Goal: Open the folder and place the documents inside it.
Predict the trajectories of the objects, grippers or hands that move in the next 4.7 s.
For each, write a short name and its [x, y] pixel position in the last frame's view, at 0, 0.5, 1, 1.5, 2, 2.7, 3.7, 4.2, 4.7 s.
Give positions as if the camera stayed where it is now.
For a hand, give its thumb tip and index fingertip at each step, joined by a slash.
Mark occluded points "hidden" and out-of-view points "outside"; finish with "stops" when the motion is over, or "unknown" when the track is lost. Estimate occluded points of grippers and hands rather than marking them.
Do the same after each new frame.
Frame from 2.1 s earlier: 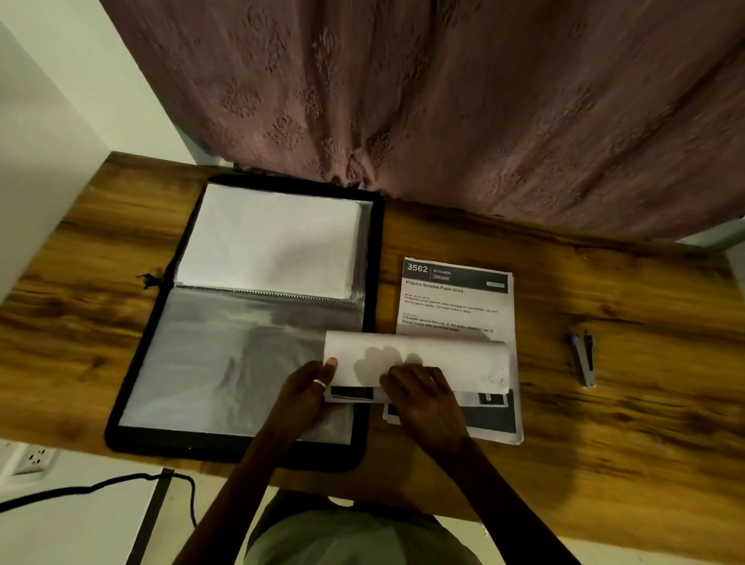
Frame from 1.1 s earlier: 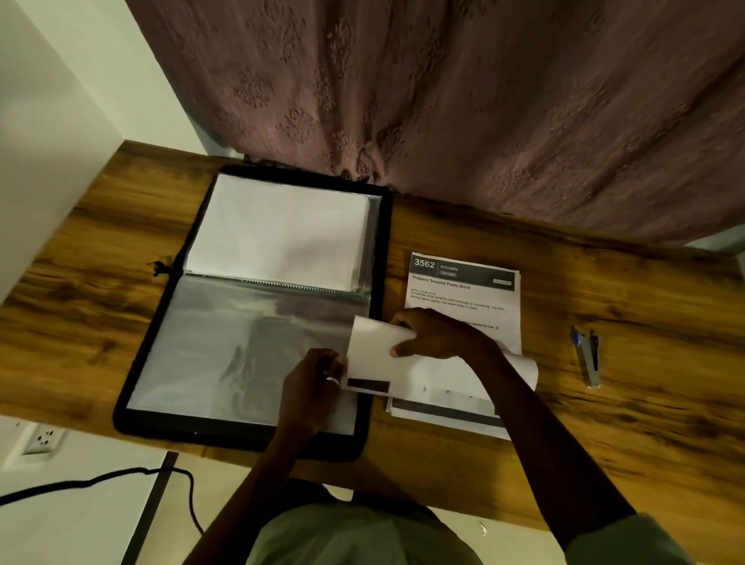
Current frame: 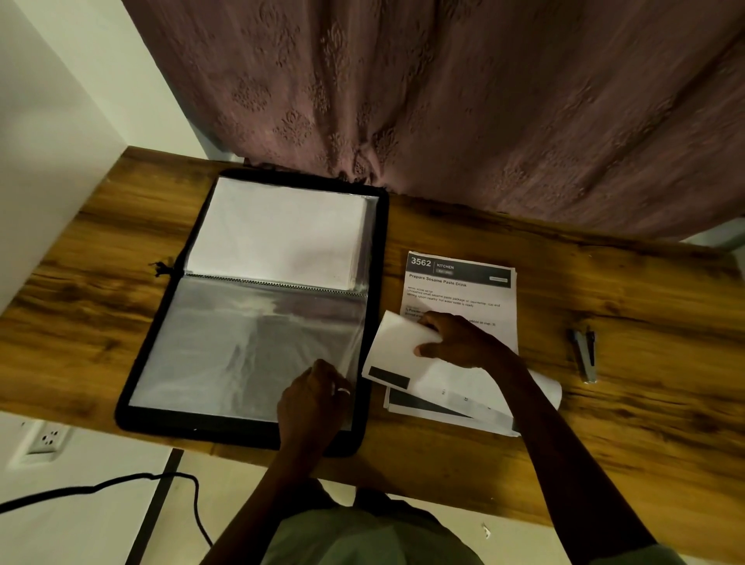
printed document numbered 1206: [458, 374] [459, 373] [434, 366] [420, 364] [427, 358] [423, 354] [394, 371] [389, 363] [381, 362]
left hand: [340, 383]/[336, 377] [332, 375]/[340, 358] [347, 376]/[331, 348] [345, 380]/[342, 336] [360, 388]/[357, 358] [359, 395]/[349, 369] [352, 391]/[348, 344] [353, 386]/[352, 345] [359, 406]/[356, 362]
right hand: [416, 351]/[418, 323] [416, 351]/[419, 325] [390, 344]/[394, 325] [360, 346]/[365, 326] [356, 339]/[358, 322] [386, 385]/[393, 335] [390, 316]/[397, 300] [374, 292]/[385, 297] [374, 292]/[385, 289]

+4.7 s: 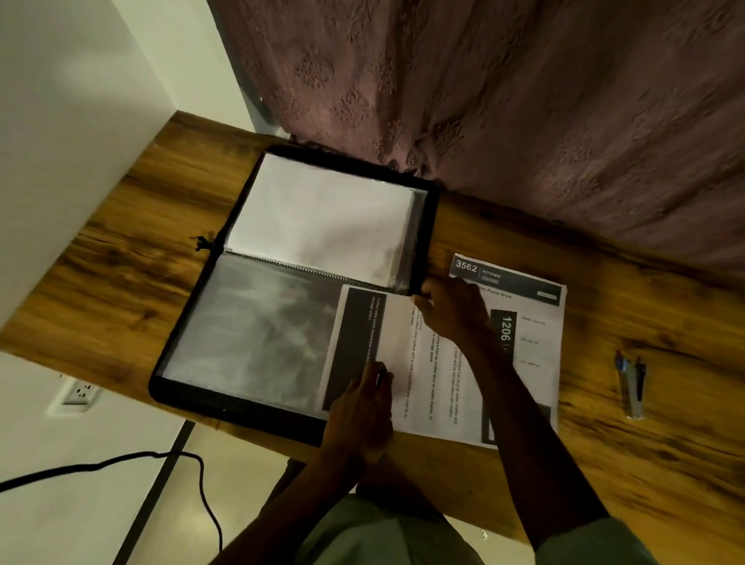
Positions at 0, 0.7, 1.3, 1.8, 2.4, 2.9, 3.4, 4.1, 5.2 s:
printed document numbered 1206: [414, 366] [406, 366] [335, 348] [309, 343] [280, 335] [275, 325] [280, 281] [327, 218] [323, 219]
clear plastic folder sleeve: [289, 339] [289, 338] [288, 340] [286, 340] [284, 338] [280, 326] [284, 281] [332, 220] [329, 221]
left hand: [389, 409]/[389, 363] [391, 417]/[388, 370] [392, 412]/[390, 365] [367, 421]/[365, 371] [290, 458]/[297, 384] [271, 409]/[280, 364] [214, 277]/[216, 255] [308, 189]/[298, 153] [352, 317]/[348, 278]
right hand: [415, 293]/[426, 291] [472, 371]/[507, 367] [412, 349]/[412, 339] [394, 351]/[388, 352] [372, 346]/[357, 347] [318, 388]/[333, 354] [369, 290]/[359, 275] [400, 186]/[398, 178] [394, 302]/[408, 280]

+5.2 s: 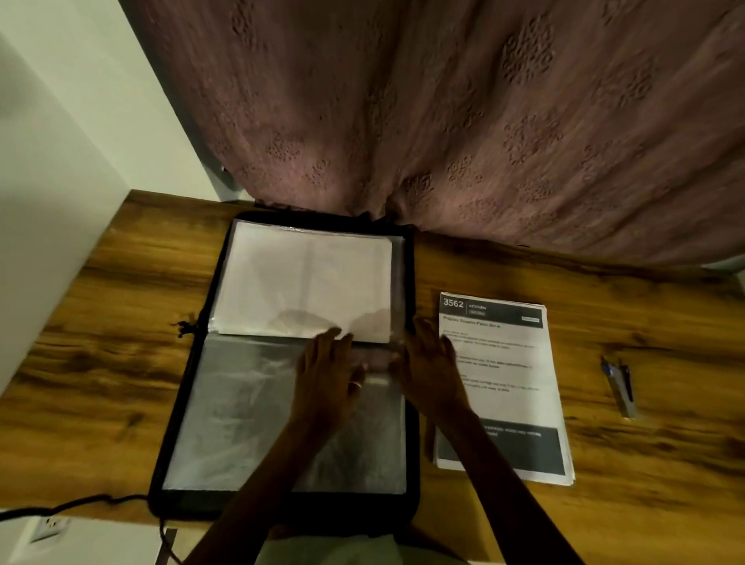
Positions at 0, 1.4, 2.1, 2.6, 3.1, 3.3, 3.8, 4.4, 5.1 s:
printed document numbered 3562: [499, 382] [487, 401] [461, 389] [464, 386] [465, 387] [466, 375] [464, 359] [464, 373] [481, 390]
left hand: [358, 377]/[346, 338] [459, 380]/[456, 361] [394, 366]/[387, 346] [385, 376]/[389, 364] [388, 394]/[380, 371] [395, 415]/[377, 395] [400, 402]/[392, 393] [391, 403]/[399, 397] [403, 399]/[403, 398]
right hand: [396, 354]/[404, 328] [503, 348]/[522, 303] [536, 351]/[530, 340] [497, 331]/[500, 305] [445, 333]/[439, 325] [446, 322]/[442, 315] [445, 319]/[437, 306] [450, 419]/[434, 379] [430, 385]/[426, 349]

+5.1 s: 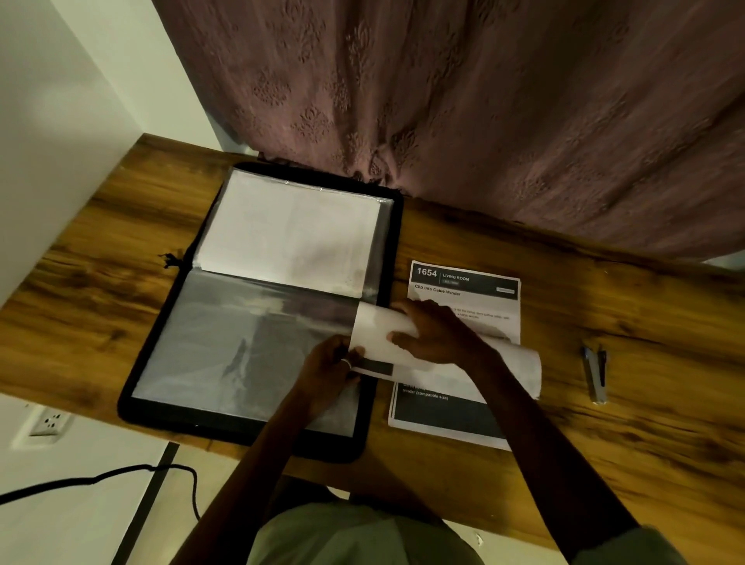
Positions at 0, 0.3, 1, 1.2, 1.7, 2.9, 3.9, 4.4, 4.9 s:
printed document numbered 3562: [443, 353] [439, 361] [461, 375] [462, 376] [461, 372] [418, 364] [373, 365] [371, 362] [363, 359]
left hand: [361, 348]/[363, 349] [360, 355]/[363, 353] [357, 403]/[347, 390] [352, 389]/[341, 381] [337, 371]/[327, 356] [365, 394]/[364, 355] [361, 401]/[353, 359] [362, 410]/[346, 364] [342, 383]/[337, 345]
right hand: [390, 339]/[394, 307] [393, 352]/[394, 325] [420, 356]/[420, 322] [421, 356]/[421, 322] [421, 350]/[422, 314] [368, 350]/[374, 304] [360, 369]/[370, 326] [388, 378]/[390, 361] [342, 369]/[338, 351]

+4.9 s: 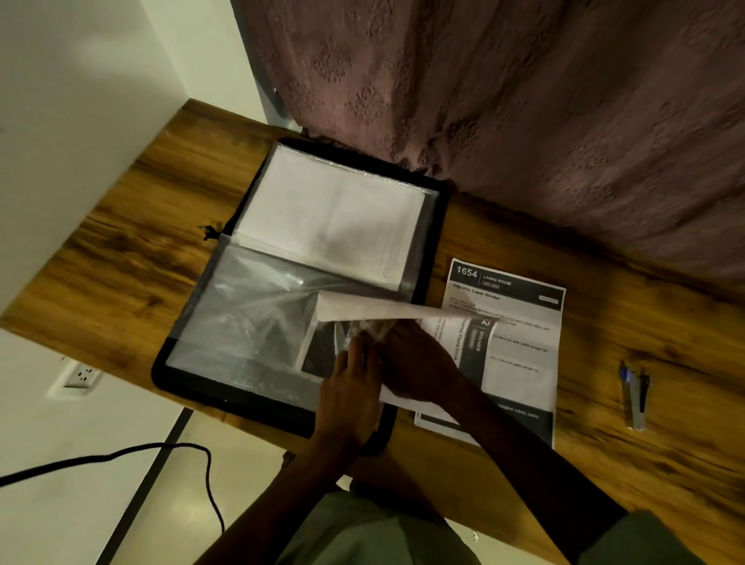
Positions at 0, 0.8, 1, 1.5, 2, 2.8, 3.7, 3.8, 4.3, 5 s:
printed document numbered 3562: [395, 354] [391, 348] [387, 358] [386, 357] [391, 360] [342, 351] [277, 327] [276, 327] [270, 319] [265, 271]
clear plastic folder sleeve: [291, 327] [290, 322] [290, 325] [288, 327] [289, 329] [289, 335] [278, 332] [277, 331] [273, 322] [269, 271]
left hand: [373, 376]/[370, 337] [399, 388]/[385, 345] [377, 403]/[369, 349] [359, 388]/[337, 342] [361, 392]/[335, 351] [359, 416]/[337, 369] [336, 417]/[327, 364] [327, 425]/[325, 366] [277, 413]/[287, 370] [242, 279]/[242, 250]
right hand: [373, 361]/[369, 342] [354, 362]/[349, 313] [346, 374]/[342, 328] [350, 375]/[349, 324] [455, 361]/[493, 346] [420, 350]/[417, 348] [378, 345]/[366, 342] [374, 347]/[361, 344] [362, 351]/[375, 338] [360, 286]/[355, 261]

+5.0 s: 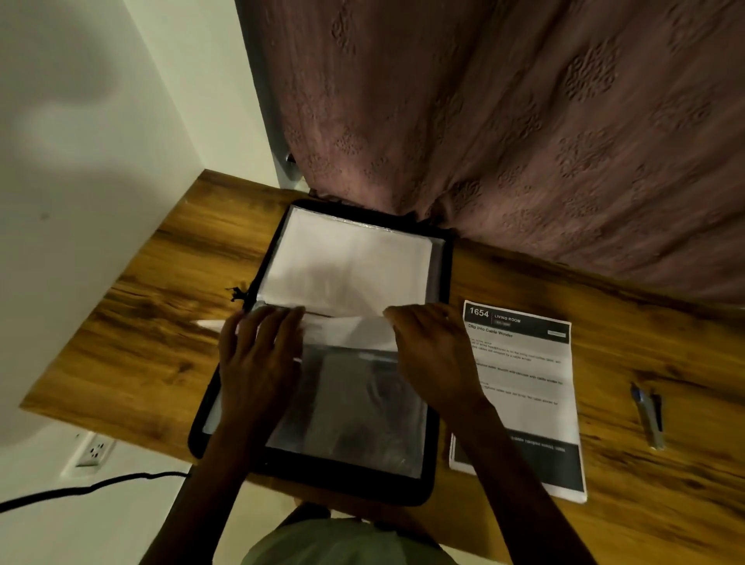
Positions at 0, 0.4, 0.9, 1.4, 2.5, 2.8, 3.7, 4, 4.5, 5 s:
printed document numbered 3562: [324, 331] [351, 255] [349, 263] [348, 259] [362, 270] stops
printed document numbered 1654: [518, 395] [518, 395] [518, 395] [518, 395] [506, 395] [512, 397] [520, 396] [520, 412] [521, 395] [527, 408]
clear plastic folder sleeve: [327, 331] [355, 256] [354, 264] [352, 260] [367, 271] stops
left hand: [290, 338]/[288, 311] [334, 238]/[315, 209] [360, 290]/[352, 264] [360, 289]/[351, 263] [473, 376]/[465, 363] [485, 403]/[469, 361] [461, 366]/[444, 330] [454, 415]/[430, 371] [451, 401]/[435, 389] [447, 415]/[443, 398]
right hand: [399, 335]/[394, 313] [429, 239]/[418, 224] [414, 245]/[408, 235] [392, 302]/[398, 288] [491, 393]/[508, 371] [496, 398]/[510, 372] [536, 354]/[529, 349] [520, 365]/[515, 341] [516, 340]/[508, 325] [521, 396]/[493, 368]

